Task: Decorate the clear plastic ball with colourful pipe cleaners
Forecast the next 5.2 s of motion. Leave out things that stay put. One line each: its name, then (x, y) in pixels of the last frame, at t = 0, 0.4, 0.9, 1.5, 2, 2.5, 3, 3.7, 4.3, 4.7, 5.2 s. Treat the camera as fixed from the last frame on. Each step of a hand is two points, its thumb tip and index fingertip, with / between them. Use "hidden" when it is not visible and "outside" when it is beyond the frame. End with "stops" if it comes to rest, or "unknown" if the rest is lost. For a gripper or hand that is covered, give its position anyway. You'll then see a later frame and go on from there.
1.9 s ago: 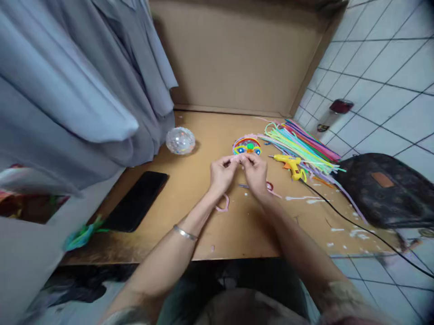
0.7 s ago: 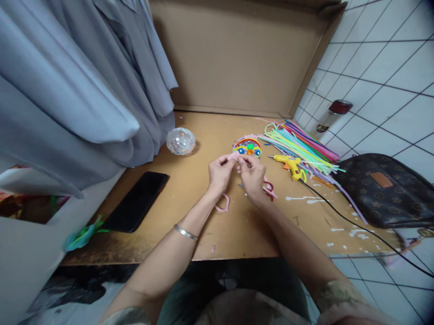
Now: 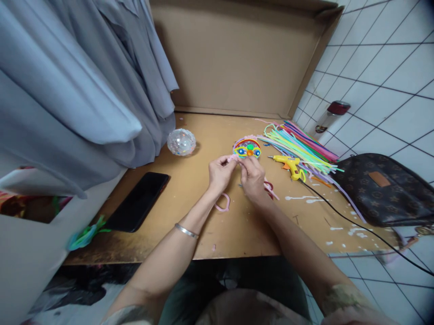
left hand: (238, 157)/(237, 159) (239, 158)/(238, 160) (243, 161)/(242, 163) (245, 163)/(244, 165) (245, 162)/(243, 165) (242, 162)/(242, 163) (235, 153)/(239, 160) (243, 160)/(241, 161) (244, 163)/(242, 162) (242, 159)/(238, 161) (241, 157)/(237, 159)
right hand: (242, 162)/(233, 161) (241, 164)/(236, 164) (248, 159)/(243, 161) (248, 161)/(243, 163) (245, 161)/(242, 165) (244, 160)/(240, 162) (244, 160)/(242, 162) (243, 161)/(242, 163) (246, 163)/(240, 166) (241, 163)/(236, 164) (243, 164)/(235, 162)

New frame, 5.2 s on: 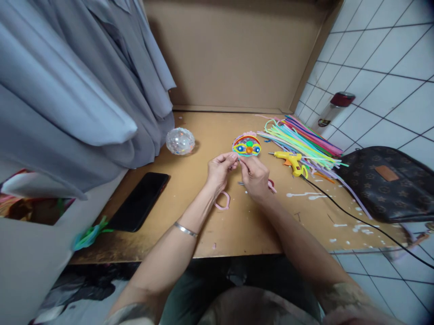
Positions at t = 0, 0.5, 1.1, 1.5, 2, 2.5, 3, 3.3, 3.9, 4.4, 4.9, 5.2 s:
long pink pipe cleaner: (238, 157) (241, 156) (238, 155) (241, 156) (239, 155) (238, 155) (236, 155) (239, 155) (238, 157) (241, 161) (243, 163) (243, 164)
left hand: (240, 155)/(236, 156) (245, 158)/(241, 156) (241, 156)/(238, 155) (243, 156)/(238, 153) (242, 154)/(239, 156) (240, 154)/(237, 156) (240, 155)/(237, 155) (242, 156)/(239, 156) (240, 155)/(237, 157) (243, 156)/(239, 160) (245, 161)/(242, 166) (245, 161)/(244, 165)
right hand: (243, 161)/(234, 159) (244, 161)/(236, 158) (243, 164)/(236, 161) (245, 160)/(238, 158) (245, 162)/(236, 156) (243, 162)/(234, 156) (242, 162)/(233, 156) (243, 161)/(235, 155) (241, 162)/(234, 155) (243, 158)/(242, 155) (245, 159)/(245, 163) (246, 160)/(245, 164)

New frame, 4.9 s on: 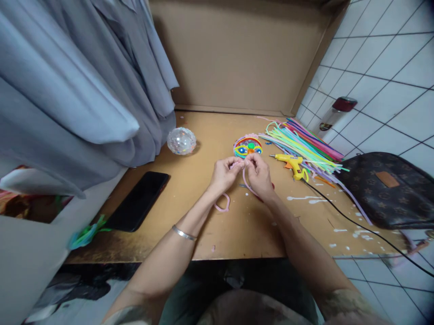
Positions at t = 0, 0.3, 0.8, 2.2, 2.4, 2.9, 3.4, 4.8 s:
left hand: (246, 163)/(243, 168) (246, 164)/(245, 167) (248, 163)/(243, 167) (239, 160)/(240, 161) (240, 160)/(239, 162) (246, 158)/(243, 162) (240, 157)/(237, 161) (245, 162)/(243, 168)
right hand: (246, 161)/(246, 166) (247, 162)/(246, 166) (247, 160)/(247, 164) (242, 164)/(235, 162) (242, 164)/(234, 161) (244, 162)/(245, 157) (240, 164)/(238, 167) (245, 158)/(245, 163)

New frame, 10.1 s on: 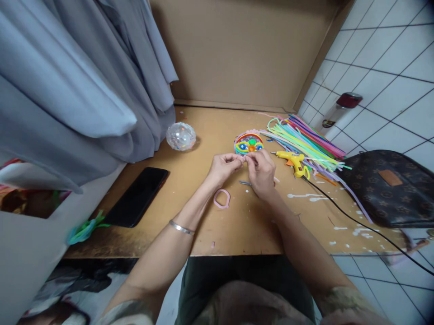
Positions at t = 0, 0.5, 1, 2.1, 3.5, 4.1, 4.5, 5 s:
right hand: (248, 157)/(244, 160) (245, 158)/(243, 161) (244, 158)/(243, 160) (243, 156)/(245, 160) (241, 162)/(237, 162) (248, 159)/(242, 161) stops

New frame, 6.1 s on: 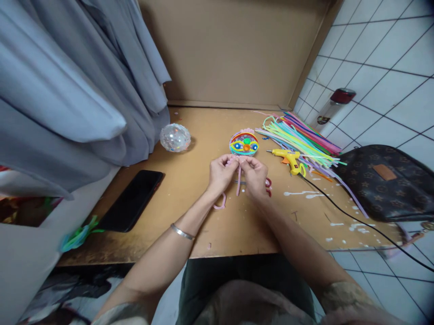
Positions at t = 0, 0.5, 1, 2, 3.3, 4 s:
long pink pipe cleaner: (240, 164) (238, 159) (234, 157) (239, 158) (238, 159) (235, 158)
right hand: (238, 157)/(238, 160) (240, 161)/(244, 150) (240, 160)/(236, 162) (243, 157)/(243, 160) (240, 157)/(239, 164) (237, 161)/(232, 159)

